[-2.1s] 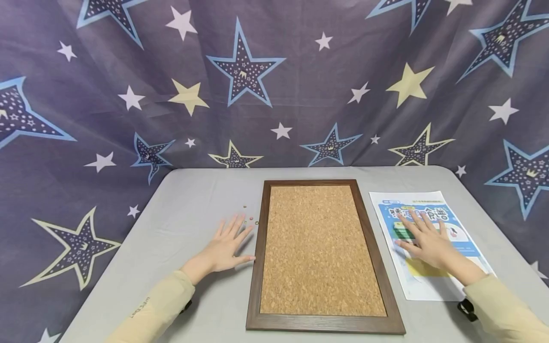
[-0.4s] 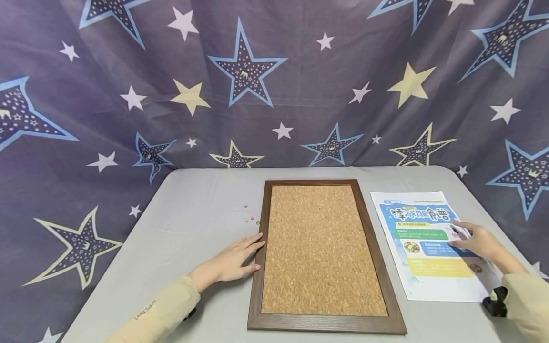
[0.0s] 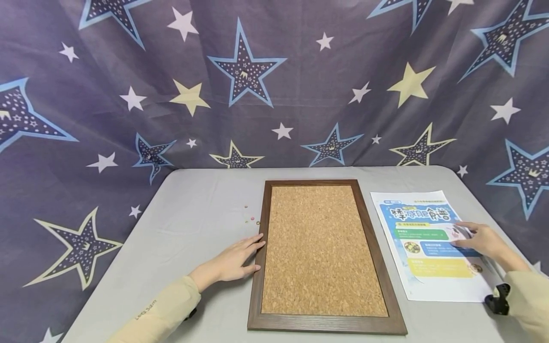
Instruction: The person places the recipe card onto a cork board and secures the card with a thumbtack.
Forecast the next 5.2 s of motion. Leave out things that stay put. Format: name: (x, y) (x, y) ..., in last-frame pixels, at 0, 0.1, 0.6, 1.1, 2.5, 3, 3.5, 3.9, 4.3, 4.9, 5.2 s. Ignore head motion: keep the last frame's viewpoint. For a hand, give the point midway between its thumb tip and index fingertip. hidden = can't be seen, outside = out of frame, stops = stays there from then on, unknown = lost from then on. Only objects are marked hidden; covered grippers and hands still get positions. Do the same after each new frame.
colorful printed recipe card: (428, 240) (428, 240) (428, 240) (430, 238) (410, 230) (389, 228) (367, 229) (351, 230) (337, 232) (324, 239) (321, 242)
right hand: (447, 233) (448, 234) (459, 234) (464, 232) (437, 223) (417, 219) (397, 221) (383, 221) (369, 223) (355, 228) (352, 230)

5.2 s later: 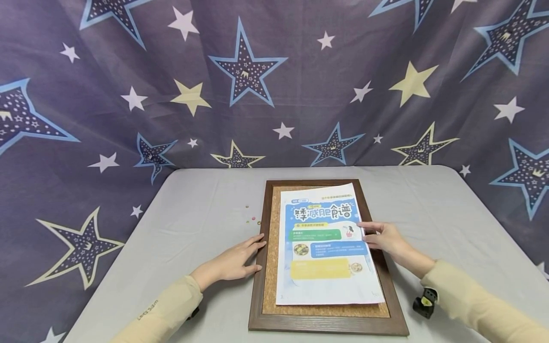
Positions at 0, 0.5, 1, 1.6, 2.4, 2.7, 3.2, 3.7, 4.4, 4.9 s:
right hand: (354, 230) (351, 234) (351, 235) (351, 235) (351, 236) (349, 238) (346, 242) stops

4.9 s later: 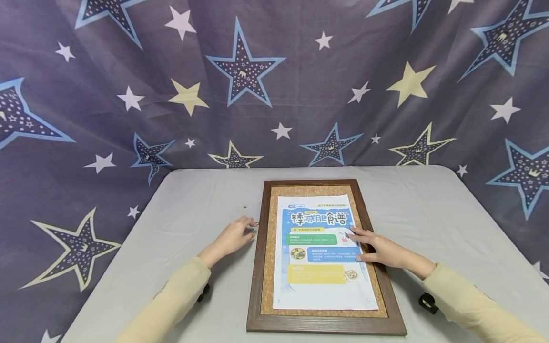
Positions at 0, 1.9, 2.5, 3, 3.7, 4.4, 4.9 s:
black thumbtack: (256, 224) (256, 224) (256, 226) (254, 227) (254, 225) (258, 228) (269, 232)
left hand: (251, 230) (251, 224) (251, 225) (249, 226) (248, 226) (253, 228) (264, 230)

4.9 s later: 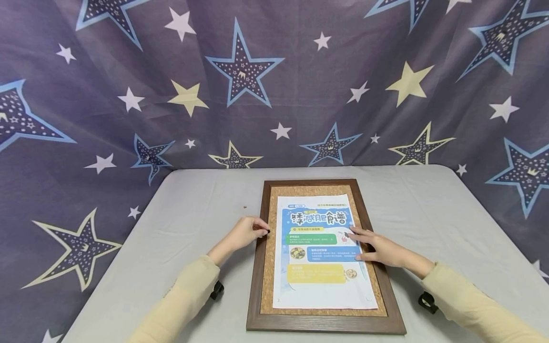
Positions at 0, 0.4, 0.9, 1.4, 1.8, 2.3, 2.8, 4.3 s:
black thumbtack: (269, 232) (280, 235) (298, 246) (311, 257) (323, 264) (338, 275) (353, 283) (369, 302)
left hand: (263, 230) (275, 234) (292, 245) (306, 255) (317, 262) (332, 273) (346, 281) (361, 298)

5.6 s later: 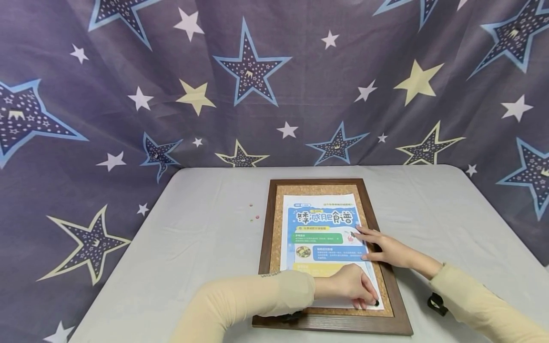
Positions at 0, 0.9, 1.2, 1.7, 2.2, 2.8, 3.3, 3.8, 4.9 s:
left hand: (368, 300) (367, 299) (368, 299) (365, 294) (351, 288) (330, 261) (303, 236) (275, 219) (254, 217)

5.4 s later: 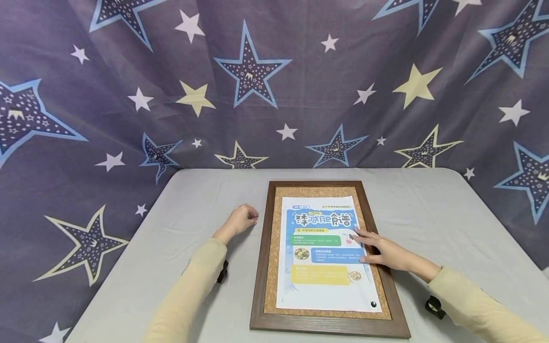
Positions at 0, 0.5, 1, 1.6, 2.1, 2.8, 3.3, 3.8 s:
pink thumbtack: (256, 218) (256, 219) (256, 219) (257, 216) (263, 207) (284, 199) (304, 197) (319, 201)
left hand: (252, 218) (253, 219) (253, 219) (252, 215) (258, 206) (280, 198) (299, 196) (314, 199)

